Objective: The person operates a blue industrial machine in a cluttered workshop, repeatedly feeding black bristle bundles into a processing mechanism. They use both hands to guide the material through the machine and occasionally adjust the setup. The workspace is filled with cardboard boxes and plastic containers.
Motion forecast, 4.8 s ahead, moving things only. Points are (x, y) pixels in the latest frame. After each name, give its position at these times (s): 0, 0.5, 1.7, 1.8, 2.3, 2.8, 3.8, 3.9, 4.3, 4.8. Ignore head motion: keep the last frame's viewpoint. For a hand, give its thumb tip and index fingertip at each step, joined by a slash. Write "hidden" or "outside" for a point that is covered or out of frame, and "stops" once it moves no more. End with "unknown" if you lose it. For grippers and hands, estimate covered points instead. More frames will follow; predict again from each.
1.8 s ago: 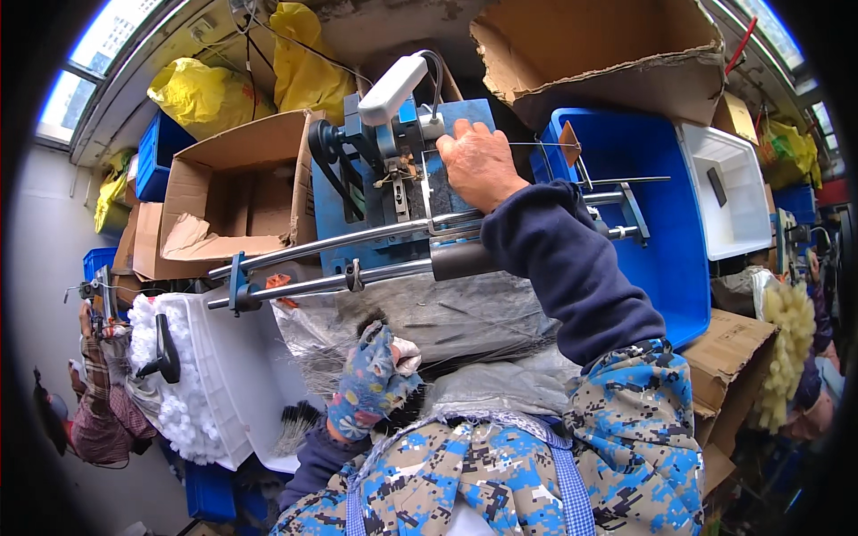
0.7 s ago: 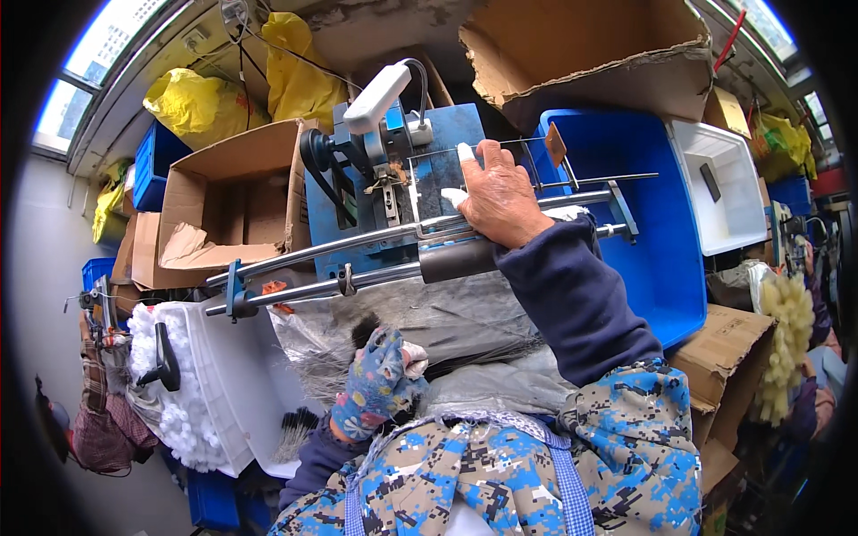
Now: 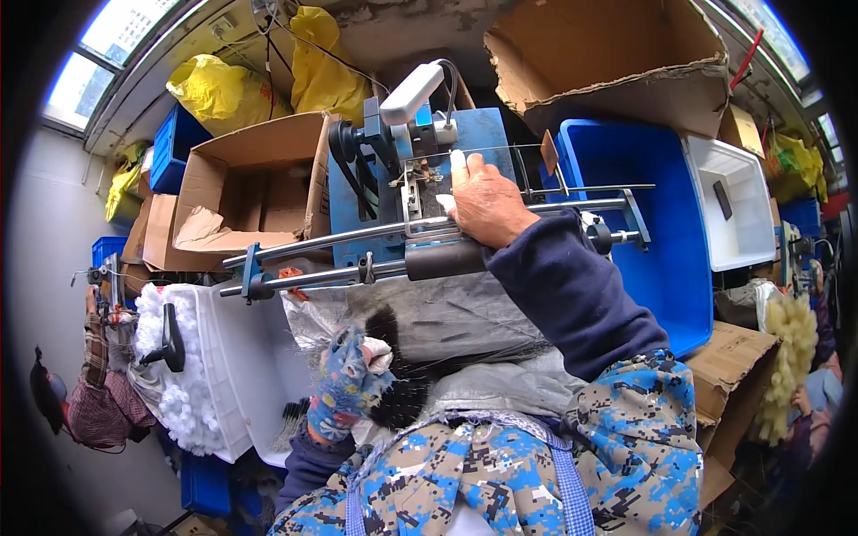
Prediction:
sliding metal carriage with black grip: (453, 259) (485, 254) stops
bundle of black bristle wire brushes: (399, 375) (399, 375) (358, 304) (360, 306) (380, 335) (378, 341) (389, 341) stops
thin wire brush: (469, 150) (505, 145) hidden hidden hidden hidden hidden hidden hidden hidden
thin wire brush: hidden hidden hidden hidden hidden (442, 360) (526, 155) (524, 156) (524, 152) (524, 145)
left hand: (381, 360)/(385, 352) (323, 385)/(301, 351) (328, 330)/(302, 290) (332, 332)/(305, 292) (346, 359)/(341, 345) (345, 377)/(340, 363) (351, 358)/(339, 336) (347, 358)/(336, 340) (324, 357)/(303, 337) (317, 350)/(256, 303)
right hand: (445, 203)/(460, 159) (529, 154)/(523, 153) (480, 317)/(476, 309) (482, 321)/(480, 314) (493, 374)/(491, 367) (465, 369)/(455, 355) (470, 163)/(466, 158) (469, 166)/(464, 159) (469, 164)/(463, 159) (464, 160)/(453, 154)

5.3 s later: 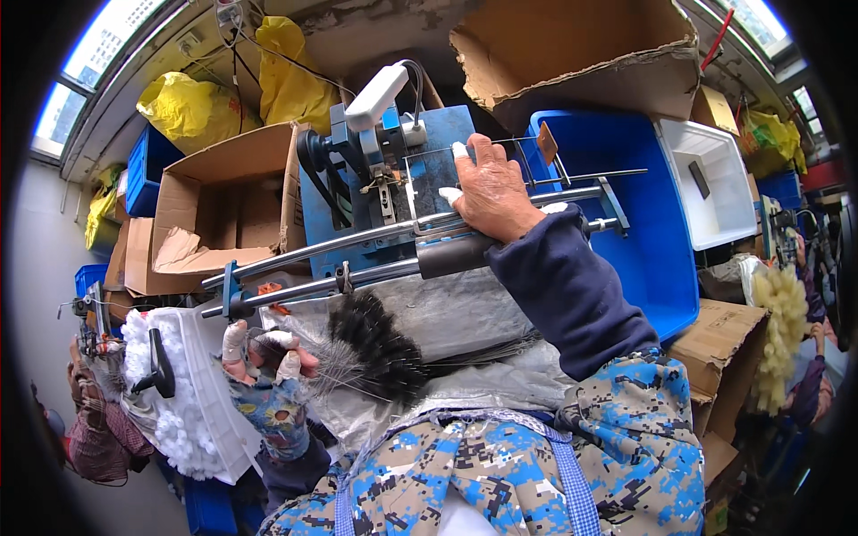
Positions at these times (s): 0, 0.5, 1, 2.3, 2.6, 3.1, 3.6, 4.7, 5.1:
sliding metal carriage with black grip: (463, 255) (392, 269) (457, 253) (457, 253) (457, 253) (457, 253) (457, 253) (466, 251) (389, 267)
thin wire brush: (472, 146) (421, 154) (474, 145) hidden hidden hidden hidden hidden hidden
thin wire brush: hidden (357, 382) (363, 370) (496, 150) (493, 145) (488, 144) (490, 147) (475, 148) (422, 155)
left hand: (289, 356)/(231, 317) (305, 359)/(250, 319) (301, 338)/(264, 310) (307, 348)/(290, 314) (255, 370)/(190, 338) (297, 354)/(244, 311) (292, 355)/(263, 309) (337, 350)/(289, 307) (322, 354)/(277, 312)
right hand: (453, 198)/(463, 160) (386, 207)/(405, 167) (492, 148)/(489, 139) (439, 160)/(433, 155) (436, 159)/(426, 155) (431, 163)/(428, 160) (431, 165)/(428, 158) (449, 199)/(463, 155) (384, 209)/(400, 164)

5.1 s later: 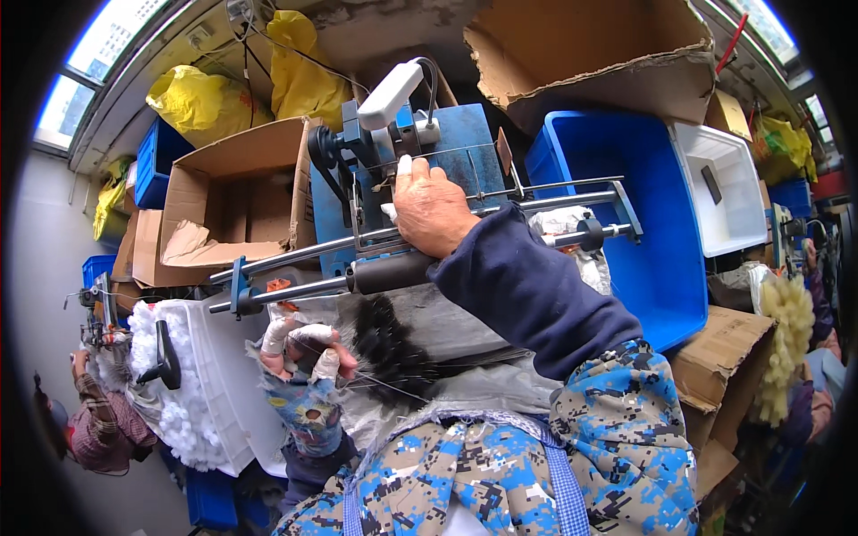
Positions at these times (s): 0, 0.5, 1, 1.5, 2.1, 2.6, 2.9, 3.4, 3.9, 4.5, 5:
sliding metal carriage with black grip: (398, 272) (470, 256) (470, 256) (470, 256) (470, 256) (470, 256) (470, 256) (471, 257) (459, 259) (459, 260) (478, 255)
thin wire brush: (432, 154) (485, 146) hidden hidden hidden hidden hidden hidden hidden hidden hidden
thin wire brush: (379, 383) (381, 374) (402, 361) (511, 144) (504, 146) (506, 146) (504, 145) (481, 147) (470, 148) (469, 148) (486, 148)
left hand: (329, 356)/(284, 314) (329, 346)/(291, 304) (372, 354)/(344, 325) (371, 356)/(365, 323) (361, 361)/(343, 320) (249, 368)/(174, 358) (278, 365)/(219, 328) (306, 358)/(258, 323) (328, 349)/(288, 317) (294, 358)/(252, 326) (319, 353)/(287, 318)
right hand: (394, 208)/(409, 163) (497, 156)/(495, 142) (439, 371)/(416, 336) (452, 160)/(446, 153) (448, 166)/(443, 160) (446, 165)/(443, 161) (444, 162)/(439, 157) (459, 183)/(466, 151) (448, 200)/(461, 155) (452, 207)/(460, 164) (513, 168)/(504, 164)

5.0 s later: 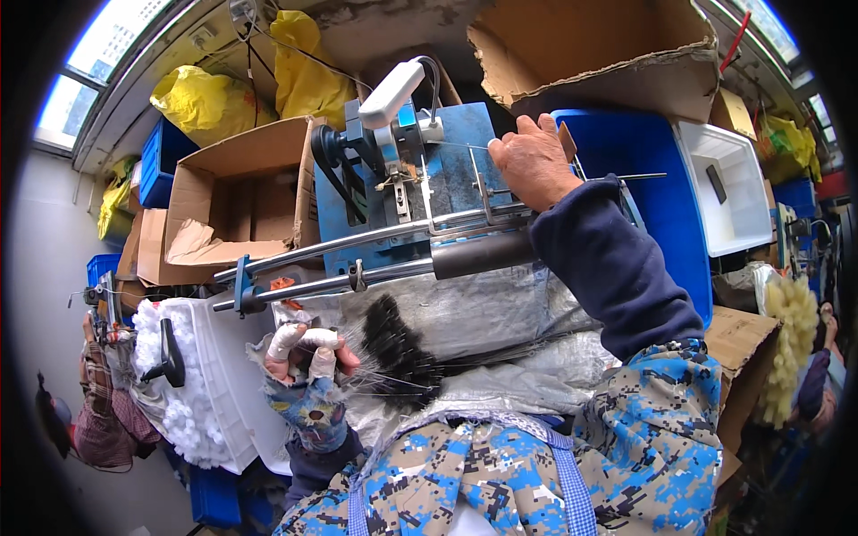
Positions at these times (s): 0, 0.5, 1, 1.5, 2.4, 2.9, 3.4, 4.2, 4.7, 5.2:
sliding metal carriage with black grip: (483, 253) (483, 253) (483, 253) (483, 253) (483, 253) (483, 253) (483, 253) (479, 257) (411, 271) (474, 260)
thin wire brush: (382, 377) (408, 354) (402, 351) (513, 141) (509, 147) (510, 148) (507, 145) (488, 145) (442, 152) (477, 147)
thin wire brush: hidden hidden hidden hidden hidden hidden hidden (394, 383) (379, 392) (365, 381)
left hand: (321, 352)/(289, 317) (403, 363)/(385, 343) (394, 367)/(372, 342) (375, 354)/(366, 316) (289, 366)/(241, 328) (304, 358)/(258, 326) (316, 357)/(270, 324) (341, 356)/(302, 322) (329, 362)/(293, 331) (302, 352)/(267, 323)
right hand: (515, 167)/(507, 163) (422, 377)/(392, 349) (418, 372)/(400, 356) (455, 162)/(449, 159) (453, 161)/(448, 155) (454, 161)/(449, 156) (451, 161)/(444, 155) (470, 202)/(479, 158) (405, 209)/(421, 160) (479, 189)/(484, 158)

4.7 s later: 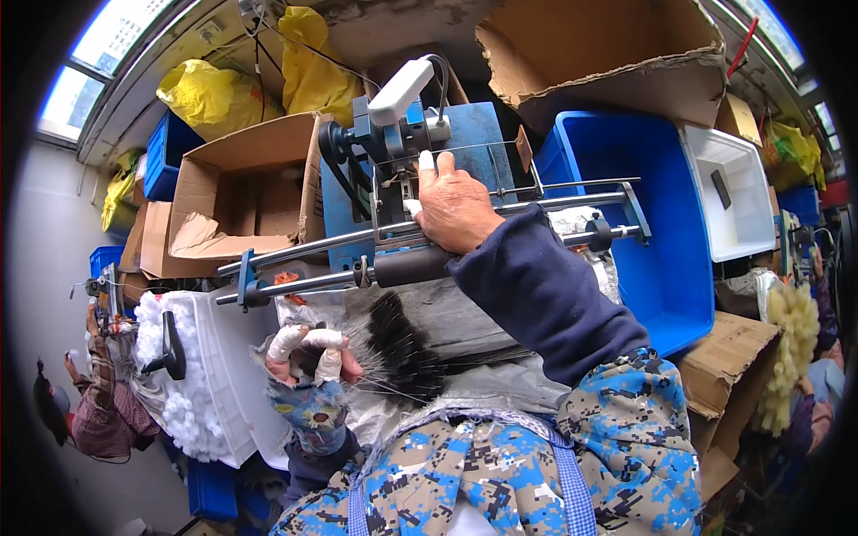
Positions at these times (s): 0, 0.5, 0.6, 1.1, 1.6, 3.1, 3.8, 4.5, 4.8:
sliding metal carriage with black grip: (418, 265) (481, 257) (485, 254) (485, 254) (485, 254) (485, 254) (483, 254) (453, 260) (487, 256)
thin wire brush: (452, 150) (487, 146) (496, 144) hidden hidden hidden hidden hidden hidden
thin wire brush: (382, 386) (369, 375) (379, 374) (409, 358) (528, 147) (517, 144) (496, 144) (473, 146) (491, 139)
thin wire brush: hidden hidden hidden hidden hidden hidden hidden (302, 378) (342, 393)
left hand: (333, 354)/(298, 322) (307, 344)/(273, 314) (316, 340)/(281, 309) (345, 338)/(320, 312) (376, 337)/(367, 301) (358, 334)/(344, 303) (361, 327)/(354, 298) (235, 381)/(179, 354) (258, 373)/(233, 338)
right hand: (413, 206)/(431, 157) (487, 187)/(493, 157) (501, 161)/(505, 141) (481, 343)/(451, 303) (468, 160)/(461, 156) (456, 155)/(452, 155) (474, 195)/(488, 154) (448, 203)/(460, 169) (502, 145)/(504, 134)

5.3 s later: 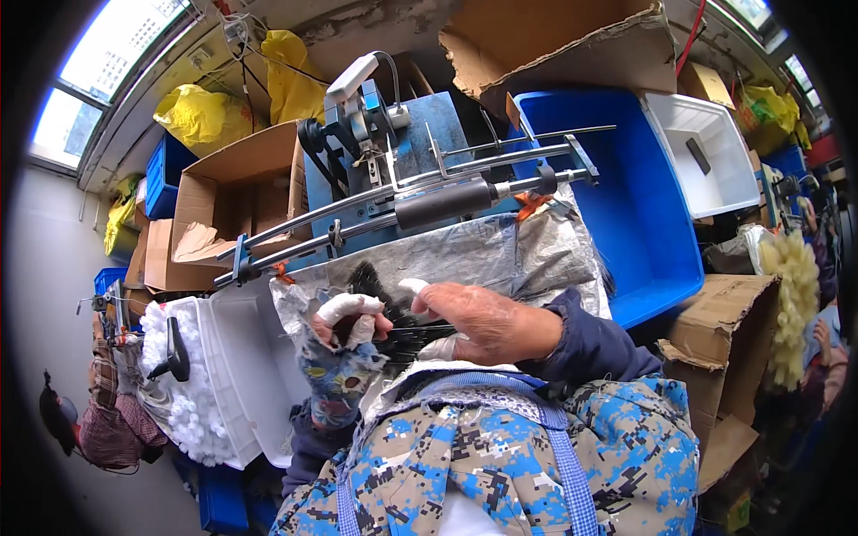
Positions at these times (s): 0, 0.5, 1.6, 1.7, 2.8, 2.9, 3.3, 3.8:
sliding metal carriage with black grip: (444, 202) (444, 202) (444, 202) (444, 202) (438, 213) (438, 215) (381, 233) (450, 218)
thin wire brush: (409, 327) (439, 210) (465, 124) (465, 122) (445, 122) (445, 124) (402, 133) (444, 124)
left hand: (361, 318)/(356, 302) (368, 335)/(353, 297) (294, 319)/(274, 292) (277, 319)/(245, 291) (281, 309)/(251, 283) (293, 299)/(264, 272) (307, 292)/(281, 264) (290, 292)/(270, 267)
right hand: (437, 332)/(418, 300) (443, 224)/(430, 212) (412, 141)/(411, 139) (413, 140)/(412, 138) (433, 170)/(439, 137) (430, 174)/(435, 137) (375, 183)/(389, 148) (455, 130)/(456, 116)

